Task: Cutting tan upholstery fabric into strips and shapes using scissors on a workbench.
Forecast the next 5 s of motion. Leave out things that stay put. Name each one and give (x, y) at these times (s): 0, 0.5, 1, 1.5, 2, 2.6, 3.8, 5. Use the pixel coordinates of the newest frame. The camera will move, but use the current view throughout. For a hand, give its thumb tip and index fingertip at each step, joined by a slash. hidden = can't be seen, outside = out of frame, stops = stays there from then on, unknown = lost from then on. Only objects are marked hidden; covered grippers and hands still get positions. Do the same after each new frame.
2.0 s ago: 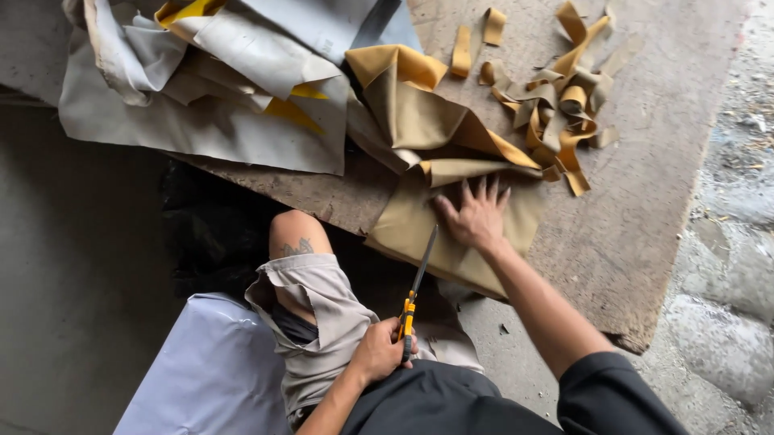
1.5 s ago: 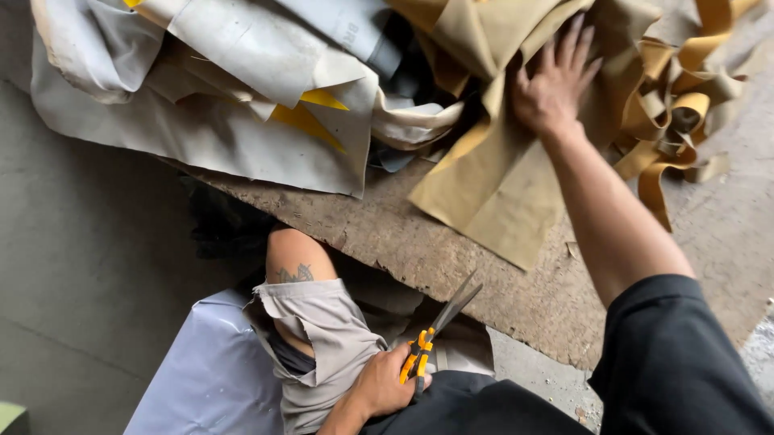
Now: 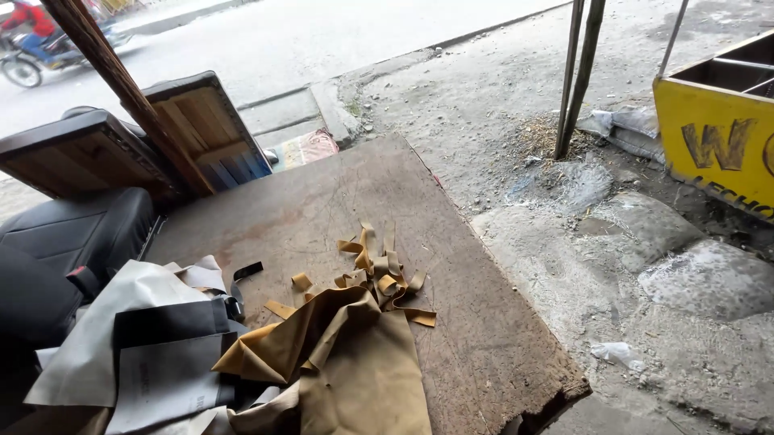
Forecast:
yellow-handled scissors: outside outside outside outside outside outside outside (454, 398)
tan fabric sheet: (360, 375) (368, 386) (370, 391) (373, 397) (379, 406) (388, 415) (383, 419) (390, 415)
right hand: (418, 426)/(421, 424) outside outside outside outside outside outside outside

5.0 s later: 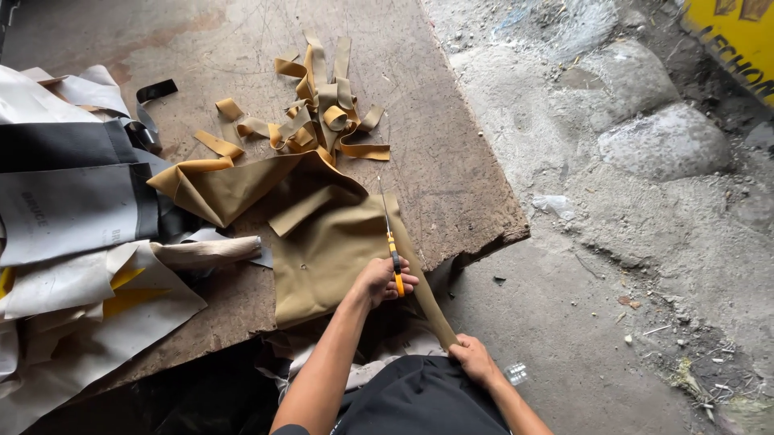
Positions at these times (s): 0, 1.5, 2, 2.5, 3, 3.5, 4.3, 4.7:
yellow-handled scissors: (392, 242) (329, 338) (360, 328) (370, 340) (367, 323) (377, 325) (392, 317) (395, 315)
tan fabric sheet: (329, 254) (314, 256) (303, 234) (306, 234) (306, 237) (310, 245) (327, 251) (330, 253)
tan fabric strip: (420, 280) (385, 117) stops
left hand: (405, 263)/(407, 271) (342, 377)/(349, 366) (370, 364)/(382, 372) (385, 370)/(392, 385) (388, 356)/(392, 363) (399, 357)/(403, 367) (409, 347)/(415, 352) (418, 348)/(417, 353)
right hand: (450, 349)/(453, 355) (286, 234)/(303, 207) (333, 206)/(341, 192) (368, 270)/(376, 269) (366, 290)/(376, 265) (375, 293)/(386, 284) (400, 320)/(402, 314) (407, 334)/(409, 326)

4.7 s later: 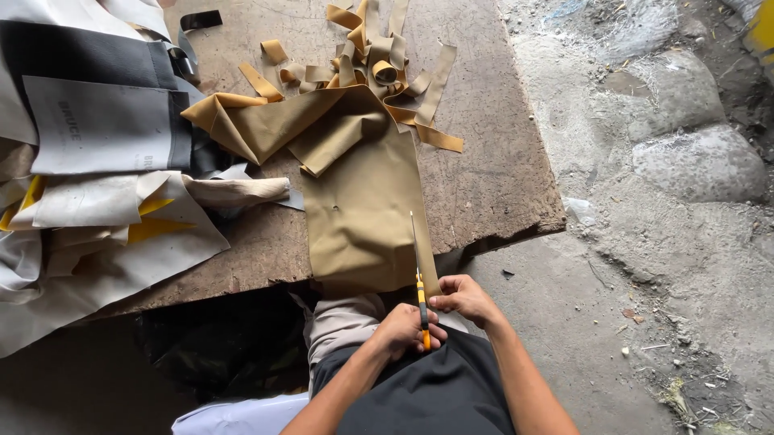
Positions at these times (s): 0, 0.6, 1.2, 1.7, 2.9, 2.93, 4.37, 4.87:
yellow-handled scissors: (420, 283) (420, 263) (423, 256) (424, 242) (424, 209) (423, 213) (337, 309) (327, 287)
tan fabric sheet: (363, 211) (361, 212) (363, 214) (365, 213) (366, 208) (366, 208) (362, 177) (365, 177)
tan fabric strip: hidden (432, 255) (436, 253) (438, 252) (449, 270) (448, 269) (409, 16) (409, 16)
left hand: (439, 318)/(436, 323) (439, 297)/(436, 301) (436, 292)/(435, 296) (437, 275)/(437, 278) (437, 239)/(437, 242) (436, 244)/(436, 248) (346, 339)/(348, 334) (345, 319)/(341, 314)
right hand: (428, 304)/(430, 297) (443, 321)/(445, 316) (448, 331)/(474, 322) (453, 334)/(463, 333) (470, 341)/(466, 338) (471, 340)/(468, 338) (299, 112)/(301, 86) (366, 234)/(378, 195)

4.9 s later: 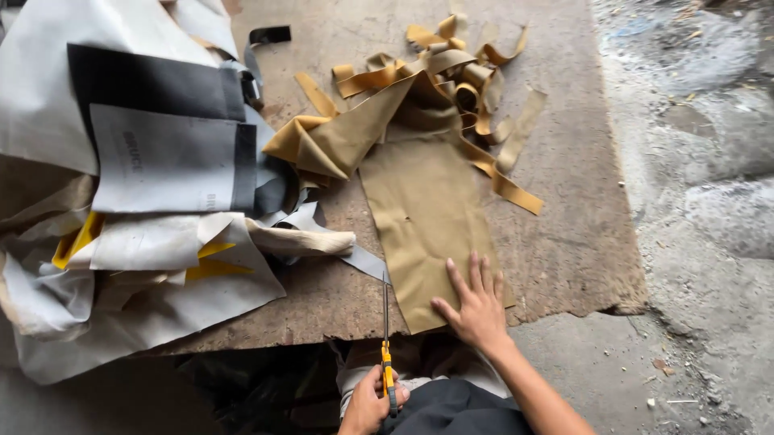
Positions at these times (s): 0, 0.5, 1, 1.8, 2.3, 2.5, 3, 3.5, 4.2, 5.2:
yellow-handled scissors: (386, 350) (408, 356) (412, 340) (457, 323) (475, 345) (490, 329) (508, 309) (539, 275) (484, 273) (343, 337)
tan fabric sheet: (433, 230) (476, 244) (529, 265) (546, 278) (552, 278) (560, 280) (556, 283) (565, 280) (578, 306) (547, 257)
left hand: (406, 392)/(398, 381) (421, 403)/(416, 383) (411, 378)/(406, 381) (455, 359)/(449, 367) (471, 385)/(465, 388) (481, 368)/(478, 371) (495, 351)/(492, 363) (535, 311)/(532, 318) (480, 308)/(475, 298) (377, 361)/(387, 355)
right hand: (433, 299)/(449, 258) (569, 348)/(568, 319) (657, 363)/(678, 341) (491, 308)/(468, 311) (502, 297)/(493, 292) (510, 298)/(506, 293) (513, 303)/(499, 295) (508, 312)/(498, 294) (506, 314)/(508, 337) (475, 263)/(487, 234)

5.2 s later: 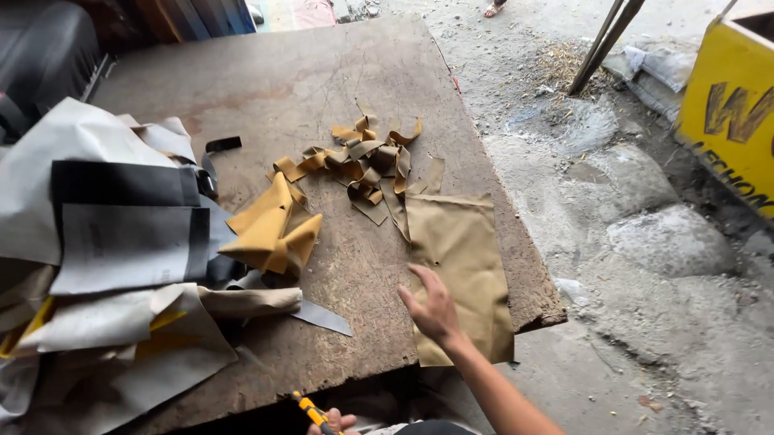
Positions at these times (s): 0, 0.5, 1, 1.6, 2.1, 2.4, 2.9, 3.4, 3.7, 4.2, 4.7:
yellow-handled scissors: (304, 402) (357, 396) (419, 388) (430, 374) (445, 379) (445, 377) (457, 378) (456, 378) (454, 380) (457, 373) (463, 359)
tan fabric sheet: (460, 275) (440, 253) (429, 244) (429, 235) (436, 242) (437, 255) (438, 261) (439, 270) (440, 274) (446, 284) (447, 286)
right hand: (400, 287)/(407, 265) (396, 283)/(408, 258) (440, 311)/(480, 295) (438, 295)/(446, 282) (464, 308)/(465, 303) (454, 337)/(462, 336) (462, 344)/(471, 332) (456, 362)/(458, 350) (465, 351)/(467, 340) (469, 357)/(480, 315) (477, 335)/(493, 291)

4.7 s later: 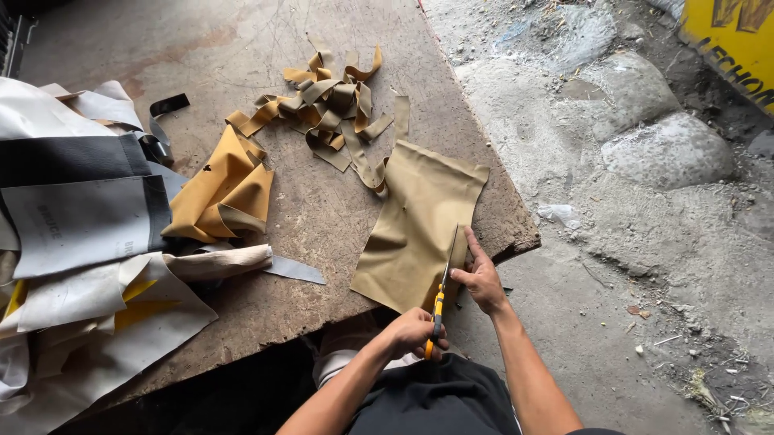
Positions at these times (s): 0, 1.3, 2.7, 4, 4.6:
yellow-handled scissors: (440, 296) (441, 306) (430, 284) (447, 237) (380, 120)
tan fabric sheet: (417, 227) (418, 251) (405, 262) (409, 261) (409, 256)
tan fabric strip: hidden hidden (452, 220) (475, 238) (404, 207)
left hand: (443, 332)/(442, 335) (444, 352)/(445, 346) (437, 328)/(440, 324) (463, 276)/(458, 279) (375, 160)/(373, 154)
right hand: (450, 272)/(466, 227) (449, 268)/(467, 211) (435, 266)/(443, 199) (460, 278)/(476, 207) (453, 244)/(472, 217)

